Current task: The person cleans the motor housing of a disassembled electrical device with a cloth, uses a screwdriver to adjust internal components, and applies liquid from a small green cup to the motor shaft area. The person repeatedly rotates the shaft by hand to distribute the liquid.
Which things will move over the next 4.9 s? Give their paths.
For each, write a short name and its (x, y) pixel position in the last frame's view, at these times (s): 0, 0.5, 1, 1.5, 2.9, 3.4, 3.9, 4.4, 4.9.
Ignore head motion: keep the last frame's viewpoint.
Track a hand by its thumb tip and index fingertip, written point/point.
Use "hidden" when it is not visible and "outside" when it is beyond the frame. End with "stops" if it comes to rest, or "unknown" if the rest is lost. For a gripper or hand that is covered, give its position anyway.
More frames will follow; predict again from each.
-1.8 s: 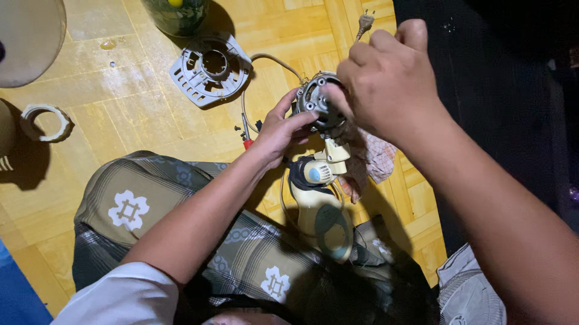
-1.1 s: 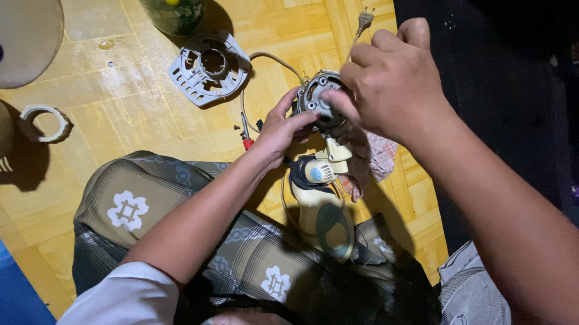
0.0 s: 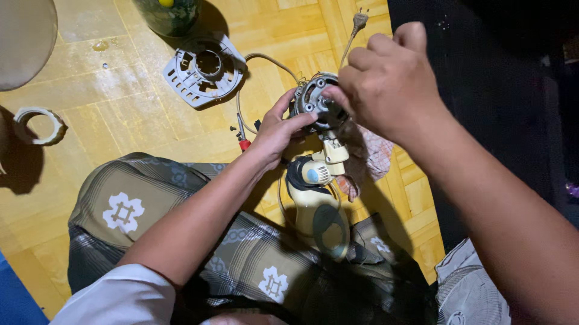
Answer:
metal fan motor on a cream stand: (319, 105) (317, 100) (336, 103) (332, 110) (322, 104) (320, 105) (315, 100) (310, 98) (310, 98)
small green plastic cup: hidden (369, 74) (395, 72) (376, 74) (344, 81) (339, 83) (336, 86) (328, 86) (328, 86)
left hand: (313, 118)/(302, 89) (305, 113)/(298, 87) (322, 117)/(311, 92) (322, 123)/(308, 94) (308, 117)/(300, 92) (306, 115)/(298, 92) (302, 111)/(296, 90) (299, 108)/(293, 89) (298, 107)/(293, 90)
right hand: (332, 95)/(355, 85) (377, 89)/(406, 65) (377, 78)/(400, 61) (373, 93)/(382, 52) (352, 98)/(351, 64) (346, 98)/(341, 66) (345, 100)/(338, 70) (337, 104)/(330, 69) (336, 103)/(329, 69)

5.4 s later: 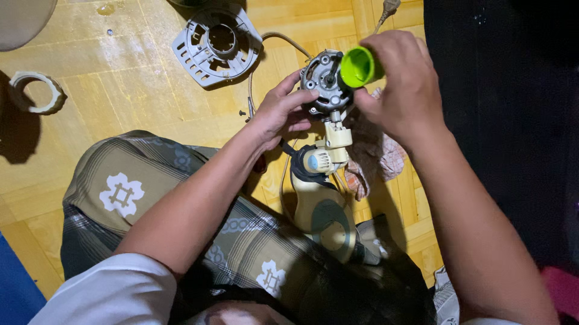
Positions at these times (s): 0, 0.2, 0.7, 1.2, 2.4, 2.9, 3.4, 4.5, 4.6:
metal fan motor on a cream stand: (327, 83) (330, 83) (329, 82) (314, 90) (336, 74) (328, 83) stops
small green plastic cup: (360, 67) (378, 60) (385, 59) (321, 27) (116, 14) (130, 26) stops
left hand: (315, 93)/(308, 72) (316, 95)/(310, 73) (317, 93)/(309, 71) (308, 83)/(309, 63) (331, 83)/(306, 59) (322, 99)/(300, 68) (322, 102)/(308, 71) stops
right hand: (363, 85)/(370, 49) (366, 81)/(388, 45) (370, 79)/(395, 45) (295, 71)/outside (107, 33)/outside (380, 66)/(398, 40) (353, 77)/(361, 60) (351, 71)/(361, 68) (351, 71)/(363, 68)

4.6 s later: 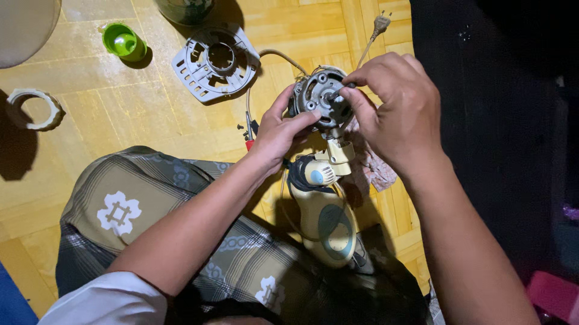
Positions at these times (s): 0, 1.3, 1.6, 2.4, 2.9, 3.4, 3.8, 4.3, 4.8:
right hand: (344, 89)/(355, 86) (338, 97)/(356, 88) (341, 96)/(361, 89) (338, 84)/(351, 81) (341, 86)/(357, 85) (343, 86)/(362, 84) (340, 86)/(363, 84) (341, 92)/(360, 87) (330, 75)/(352, 77)

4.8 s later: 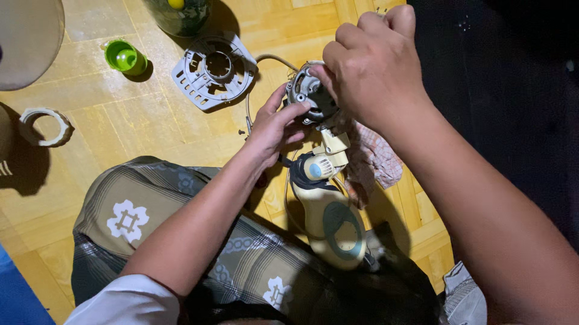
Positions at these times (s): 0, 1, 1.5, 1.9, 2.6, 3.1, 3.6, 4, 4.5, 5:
metal fan motor on a cream stand: (313, 94) (335, 106) (335, 104) (332, 106) (328, 104) stops
left hand: (306, 106)/(292, 84) (324, 124)/(300, 88) (327, 121)/(303, 87) (325, 121)/(300, 88) (321, 121)/(300, 88) stops
right hand: (320, 69)/(342, 70) (368, 109)/(374, 107) (371, 105)/(379, 105) (362, 95)/(383, 105) (357, 95)/(373, 98) (350, 89)/(373, 95) (345, 94)/(368, 92) (345, 91)/(368, 95) (346, 98)/(372, 94) (348, 99)/(371, 92)

